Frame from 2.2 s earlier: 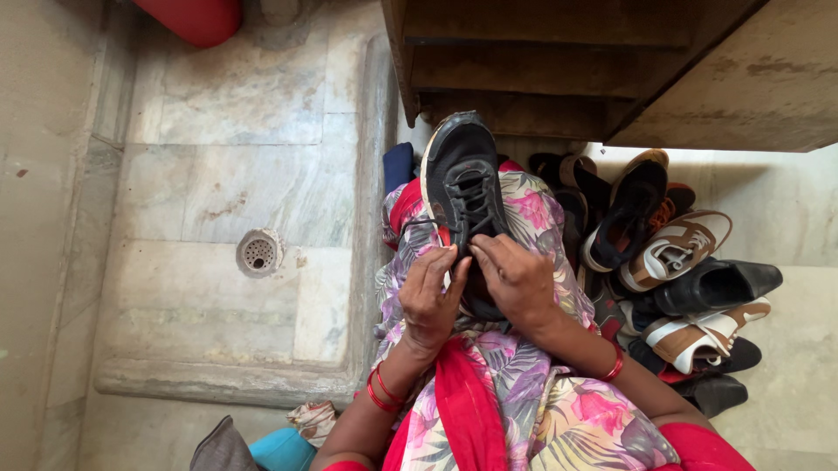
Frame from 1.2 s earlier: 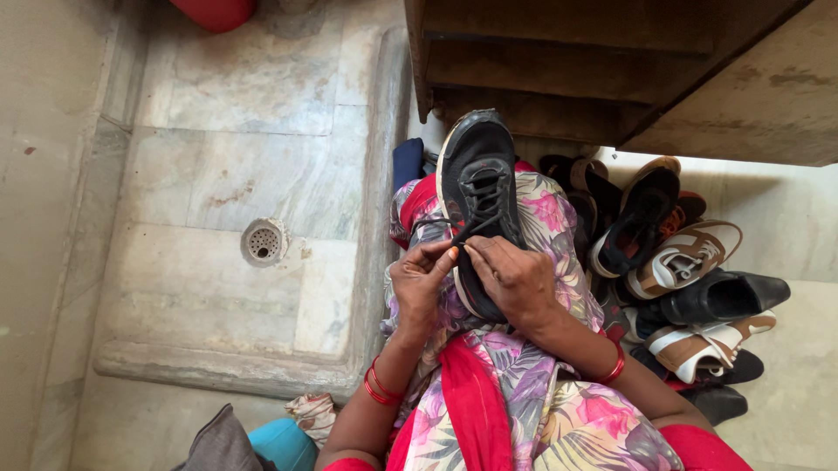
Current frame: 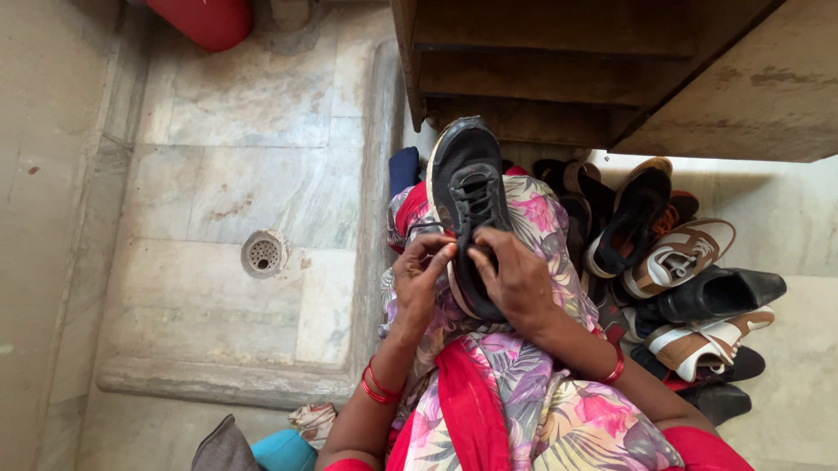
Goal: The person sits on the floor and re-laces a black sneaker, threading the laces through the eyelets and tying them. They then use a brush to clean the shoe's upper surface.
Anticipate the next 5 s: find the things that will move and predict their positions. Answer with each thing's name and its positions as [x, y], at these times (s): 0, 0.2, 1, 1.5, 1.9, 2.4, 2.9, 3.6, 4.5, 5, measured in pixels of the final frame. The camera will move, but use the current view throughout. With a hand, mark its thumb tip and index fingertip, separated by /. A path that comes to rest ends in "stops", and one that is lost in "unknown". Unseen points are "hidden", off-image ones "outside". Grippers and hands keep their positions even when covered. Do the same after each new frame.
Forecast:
left hand: [451, 249]/[451, 241] [427, 250]/[428, 244] [403, 224]/[429, 239] [387, 194]/[392, 192] [216, 154]/[229, 149] [496, 245]/[508, 225] [488, 244]/[483, 235] [499, 250]/[500, 238] [481, 253]/[477, 247] [439, 250]/[436, 242]
right hand: [471, 256]/[485, 238] [483, 267]/[503, 229] [500, 262]/[511, 218] [497, 263]/[512, 222] [493, 260]/[514, 220] [506, 229]/[513, 213] [532, 248]/[532, 235] [518, 250]/[531, 224] [514, 239]/[509, 225] [507, 243]/[507, 228]

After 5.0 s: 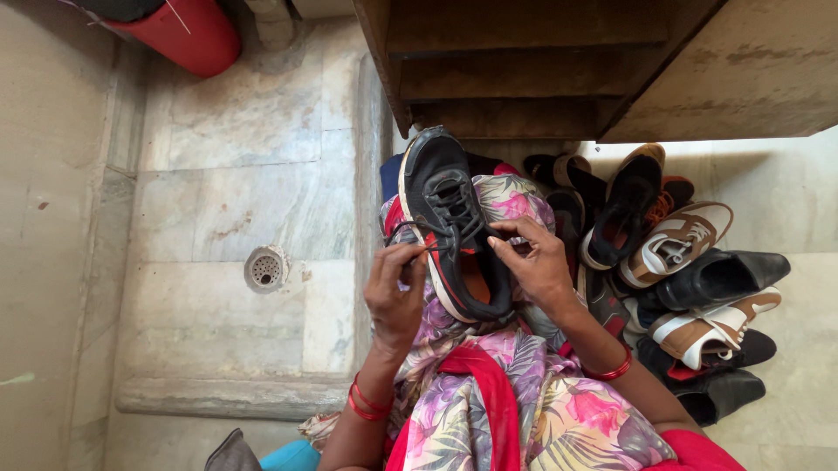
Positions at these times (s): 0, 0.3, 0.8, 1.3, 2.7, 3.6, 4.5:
left hand: [423, 254]/[419, 247] [440, 242]/[438, 234] [451, 232]/[451, 227] [471, 232]/[467, 225] [456, 267]/[453, 257] [453, 264]/[448, 258] [468, 251]/[467, 248]
right hand: [493, 242]/[493, 227] [492, 245]/[492, 229] [495, 240]/[494, 227] [518, 211]/[506, 217] [478, 272]/[482, 262] [466, 279]/[472, 266] [482, 262]/[493, 252]

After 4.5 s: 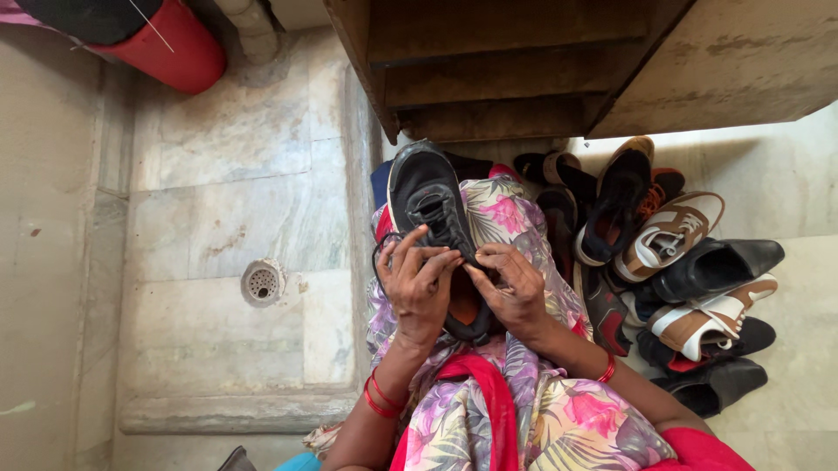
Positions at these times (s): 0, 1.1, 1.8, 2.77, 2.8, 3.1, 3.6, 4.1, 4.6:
left hand: [455, 258]/[454, 255] [457, 263]/[457, 252] [458, 260]/[455, 247] [469, 254]/[465, 243] [469, 253]/[465, 243] [469, 252]/[464, 240] [471, 249]/[463, 239] [474, 252]/[466, 246] [475, 283]/[390, 254]
right hand: [470, 268]/[480, 257] [474, 266]/[481, 252] [474, 263]/[480, 250] [492, 243]/[486, 236] [492, 243]/[486, 237] [489, 244]/[484, 238] [493, 242]/[485, 236] [489, 244]/[481, 239] [681, 170]/[679, 170]

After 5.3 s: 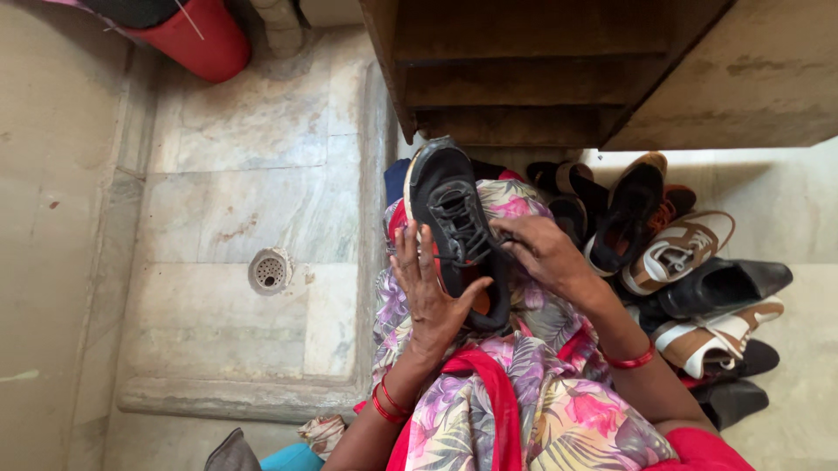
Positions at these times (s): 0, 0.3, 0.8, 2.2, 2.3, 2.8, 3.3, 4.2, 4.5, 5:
left hand: [487, 281]/[426, 231] [455, 266]/[453, 253] [476, 278]/[444, 262] [408, 291]/[417, 291] [380, 269]/[397, 260] [460, 266]/[428, 222] [432, 258]/[447, 251] [481, 287]/[480, 273] [455, 281]/[460, 266] [508, 314]/[503, 294]
right hand: [515, 244]/[498, 217] [486, 266]/[481, 244] [471, 250]/[477, 238] [482, 246]/[483, 230] [497, 244]/[496, 224] [538, 238]/[531, 225] [550, 241]/[544, 229] [562, 260]/[552, 245] [501, 285]/[485, 272] [520, 312]/[506, 291]

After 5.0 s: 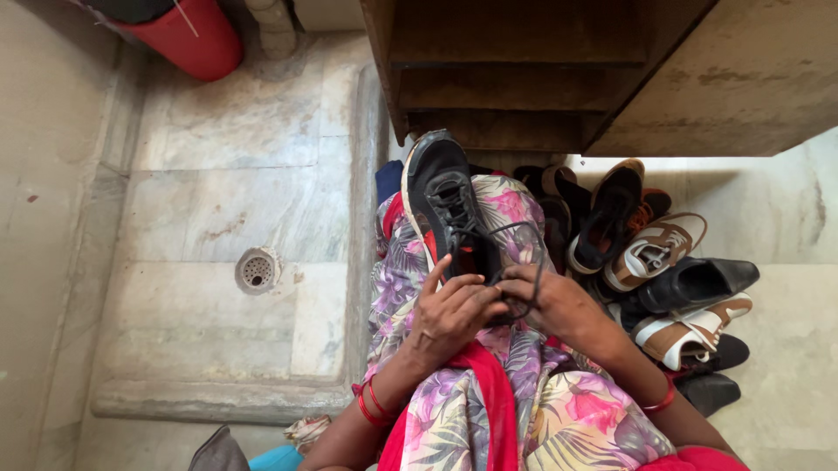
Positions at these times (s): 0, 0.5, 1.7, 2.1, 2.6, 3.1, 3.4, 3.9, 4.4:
left hand: [501, 307]/[496, 287] [429, 246]/[433, 237] [467, 244]/[459, 236] [464, 239]/[459, 232] [425, 239]/[414, 241] [470, 254]/[474, 246] [461, 236]/[465, 234] [473, 250]/[457, 245] [465, 223]/[455, 236]
right hand: [512, 307]/[498, 286] [524, 287]/[511, 252] [479, 242]/[467, 214] [473, 253]/[475, 227] [515, 249]/[500, 231] [480, 260]/[482, 242] [457, 280]/[473, 264] [477, 224]/[478, 215] [461, 261]/[467, 235]

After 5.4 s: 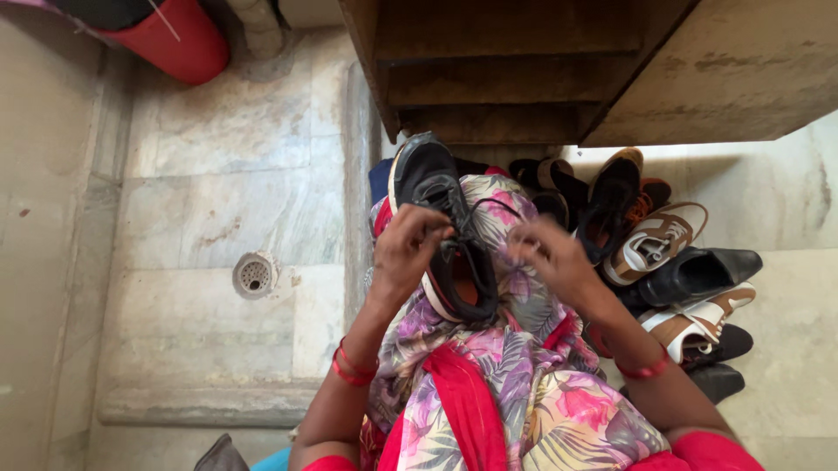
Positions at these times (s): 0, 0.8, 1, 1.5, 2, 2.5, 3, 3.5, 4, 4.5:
black lace-up sneaker with white sole: [443, 225] [435, 222] [432, 222] [432, 216] outside outside outside outside hidden hidden
left hand: [451, 232]/[441, 221] [452, 282]/[409, 238] [457, 291]/[413, 241] [447, 280]/[409, 222] [389, 39]/outside outside outside outside [560, 22]/outside [691, 159]/[710, 125]
right hand: [509, 256]/[508, 233] [473, 285]/[467, 279] [472, 285]/[462, 274] [486, 312]/[468, 289] [455, 96]/[432, 51] outside outside outside [559, 9]/outside [677, 169]/[700, 137]

